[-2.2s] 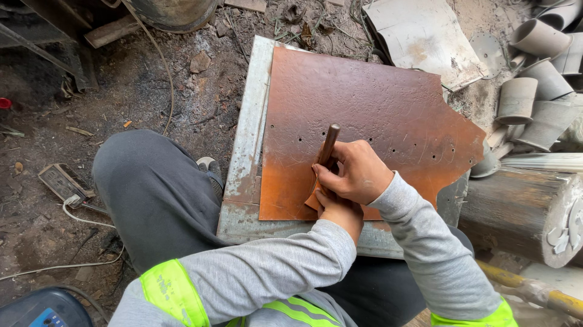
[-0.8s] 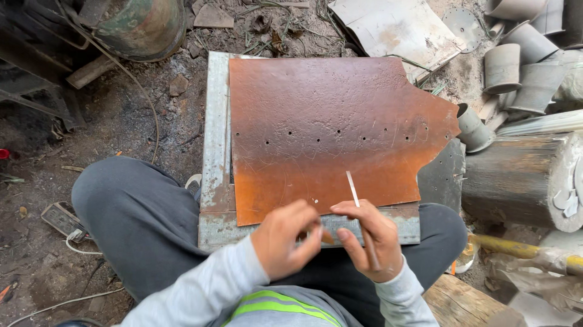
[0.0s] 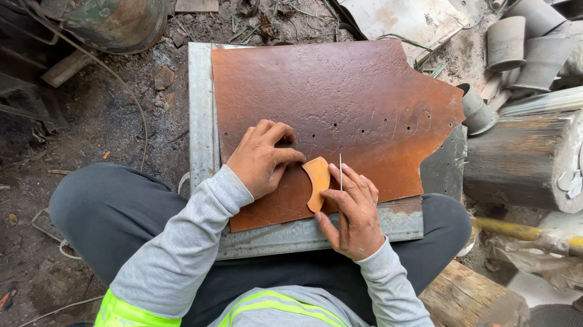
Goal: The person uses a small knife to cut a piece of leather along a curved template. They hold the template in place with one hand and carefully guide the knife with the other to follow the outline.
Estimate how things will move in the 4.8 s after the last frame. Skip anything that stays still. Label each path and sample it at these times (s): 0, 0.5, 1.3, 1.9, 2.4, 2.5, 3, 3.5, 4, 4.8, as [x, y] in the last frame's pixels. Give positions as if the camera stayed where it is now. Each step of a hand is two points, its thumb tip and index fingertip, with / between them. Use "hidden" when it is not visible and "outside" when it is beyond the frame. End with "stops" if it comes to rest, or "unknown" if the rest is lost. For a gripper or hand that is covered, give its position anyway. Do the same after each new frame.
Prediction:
wooden-handled knife: [343, 202] [340, 197] [340, 197] [339, 198] [339, 198] [338, 198] [337, 197] [337, 198] [337, 198] [360, 184]
left hand: [283, 164]/[301, 158] [284, 163]/[301, 159] [283, 165]/[299, 158] [282, 167]/[298, 160] [282, 167]/[297, 160] [281, 162]/[296, 156] [279, 166]/[296, 161] [281, 166]/[296, 161] [281, 167]/[296, 162] [310, 197]/[311, 178]
right hand: [320, 213]/[325, 191] [317, 212]/[322, 188] [316, 208]/[320, 188] [317, 208]/[320, 188] [317, 209]/[320, 189] [316, 209]/[319, 189] [316, 208]/[319, 189] [316, 208]/[319, 189] [316, 209]/[318, 190] [354, 189]/[347, 163]

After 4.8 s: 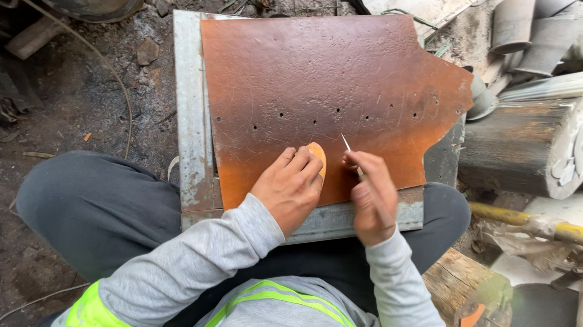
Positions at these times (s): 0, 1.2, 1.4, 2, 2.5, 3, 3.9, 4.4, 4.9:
wooden-handled knife: [364, 179] [367, 144] [366, 145] [359, 215] [385, 250] [335, 106] [351, 106] [395, 130] [332, 248]
small curved orange template: [318, 166] [318, 166] [318, 167] [318, 166] [321, 165] [309, 152] [312, 151] [319, 159] [320, 160]
left hand: [310, 191]/[311, 170] [309, 192]/[312, 170] [311, 193]/[312, 171] [310, 193]/[316, 164] [314, 191]/[319, 167] [325, 198]/[318, 176] [325, 193]/[319, 165] [313, 188]/[310, 183] [311, 187]/[309, 181]
right hand: [359, 184]/[352, 155] [345, 140]/[337, 140] [343, 141]/[337, 141] [345, 199]/[342, 192] [361, 224]/[354, 220] [309, 117]/[314, 127] [326, 111]/[331, 123] [374, 124]/[366, 126] [318, 227]/[317, 219]

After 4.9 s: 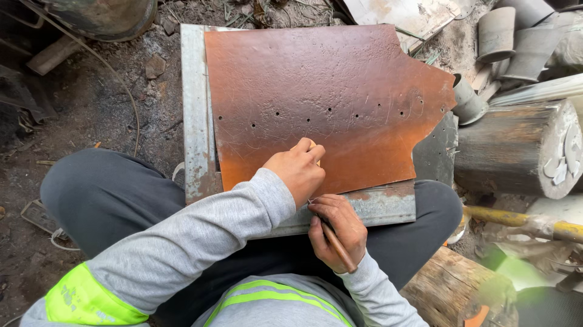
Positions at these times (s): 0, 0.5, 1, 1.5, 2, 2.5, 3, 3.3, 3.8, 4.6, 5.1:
wooden-handled knife: [329, 234] [333, 236] [392, 165] [323, 127] [308, 132] [294, 136] [315, 136] [312, 141] [296, 143] [396, 175] [371, 213]
small curved orange template: [316, 157] [295, 147] [306, 152] [308, 161] [310, 170] [311, 173] [308, 163] [311, 167] [314, 173] [329, 182] [342, 219]
left hand: [308, 182]/[307, 177] [308, 187]/[305, 181] [325, 195]/[318, 181] [308, 192]/[320, 167] [317, 196]/[329, 177] [312, 191]/[323, 179] [309, 187]/[323, 174] [312, 192]/[327, 182] [320, 197]/[344, 174] [318, 212]/[317, 202] [331, 229]/[330, 217]
right hand: [315, 216]/[314, 207] [323, 220]/[320, 213] [373, 160]/[366, 156] [308, 134]/[307, 142] [293, 145]/[298, 149] [281, 144]/[290, 139] [297, 141]/[301, 144] [296, 149]/[300, 151] [279, 149]/[288, 145] [390, 175]/[383, 162] [353, 221]/[355, 214]

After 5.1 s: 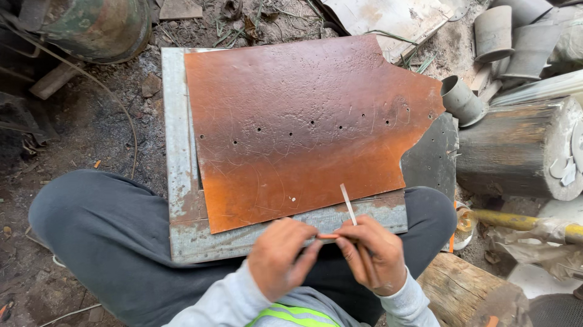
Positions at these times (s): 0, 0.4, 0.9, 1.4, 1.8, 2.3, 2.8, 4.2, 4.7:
wooden-handled knife: [357, 229] [443, 176] [403, 195] [365, 190] [335, 188] [335, 211] [332, 213] stops
small curved orange template: [327, 236] [423, 163] [382, 183] [335, 187] [310, 174] [310, 182] stops
large brown leather sheet: [301, 128] [301, 130] [297, 130] [284, 131] [293, 126] [297, 132] stops
left hand: [316, 247]/[314, 235] [213, 207]/[203, 186] [218, 209]/[200, 181] [175, 160]/[171, 146] [224, 44]/[226, 36] [285, 162]/[298, 153] [281, 164]/[298, 157] stops
right hand: [340, 237]/[341, 230] [438, 156]/[437, 156] [395, 182]/[397, 179] [344, 181]/[345, 178] [316, 188]/[320, 178] [312, 211]/[319, 198] [311, 213]/[316, 198] [306, 214]/[310, 201] [307, 214]/[310, 201]

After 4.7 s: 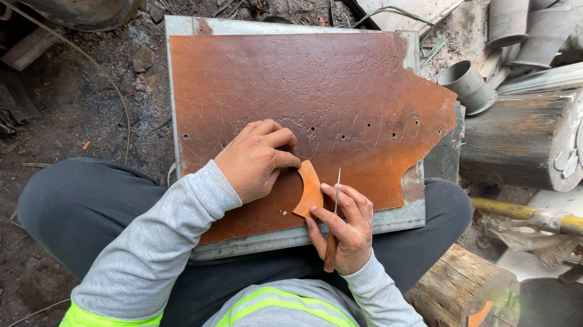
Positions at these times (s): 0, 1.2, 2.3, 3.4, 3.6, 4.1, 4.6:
wooden-handled knife: [334, 221] [362, 180] [356, 207] [340, 270] [336, 263] [333, 262] [385, 257]
small curved orange template: [311, 189] [317, 184] [320, 185] [318, 202] [319, 198] [320, 198] [318, 183]
left hand: [283, 167]/[298, 163] [308, 212]/[308, 184] [309, 208]/[312, 183] [307, 203]/[303, 197] [305, 206]/[303, 198] [305, 207]/[303, 198] [313, 207]/[311, 189]
right hand: [309, 220]/[313, 207] [347, 169]/[338, 168] [343, 191]/[337, 187] [326, 253]/[321, 247] [321, 244]/[314, 238] [320, 241]/[313, 236] [363, 243]/[357, 236]

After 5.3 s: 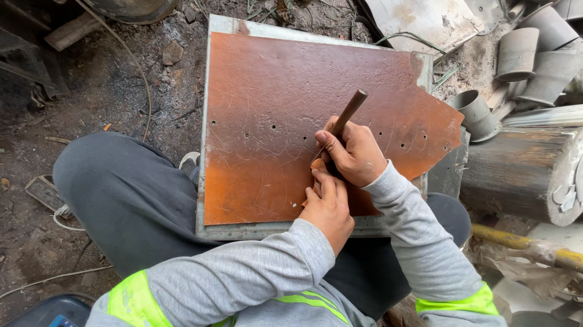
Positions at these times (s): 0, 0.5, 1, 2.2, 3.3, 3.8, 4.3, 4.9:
wooden-handled knife: [339, 126] [334, 128] [357, 128] [367, 140] [320, 169] [314, 154] [355, 132] [406, 187]
small curved orange template: [317, 174] [318, 172] [319, 172] [319, 173] [314, 196] [315, 194] [314, 181] [324, 194]
left hand: [336, 217]/[328, 203] [335, 217]/[327, 205] [331, 218]/[327, 204] [332, 214]/[328, 198] [341, 222]/[335, 206] [327, 215]/[334, 202] [312, 191]/[320, 178] [313, 221]/[316, 210]
right hand: [319, 133]/[324, 144] [317, 136]/[325, 144] [337, 132]/[338, 142] [346, 138]/[344, 149] [309, 180]/[314, 174] [306, 170]/[312, 163] [331, 142]/[334, 135] [389, 184]/[384, 174]

